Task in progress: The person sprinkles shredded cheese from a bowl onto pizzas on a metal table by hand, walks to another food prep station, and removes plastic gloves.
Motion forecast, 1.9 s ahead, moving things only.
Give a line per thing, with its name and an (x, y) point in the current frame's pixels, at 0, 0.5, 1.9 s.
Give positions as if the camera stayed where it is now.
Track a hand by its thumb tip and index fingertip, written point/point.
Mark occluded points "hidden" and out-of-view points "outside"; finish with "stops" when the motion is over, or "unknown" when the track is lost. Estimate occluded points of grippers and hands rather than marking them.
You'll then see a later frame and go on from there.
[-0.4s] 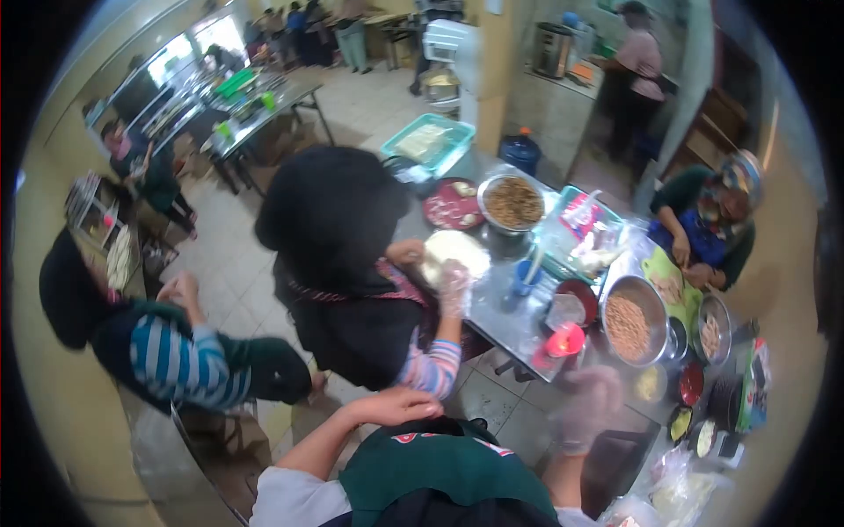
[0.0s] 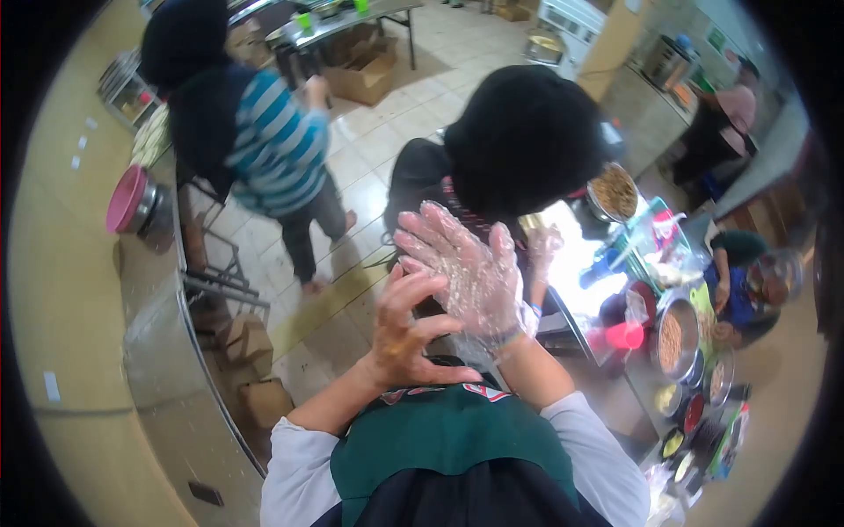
clear plastic glove: (468, 277) (325, 290) (178, 135)
left hand: (478, 357)/(453, 319) (311, 293)/(301, 291) (179, 142)/(175, 143)
right hand: (507, 222)/(433, 210) (316, 287)/(303, 277) (177, 131)/(173, 128)

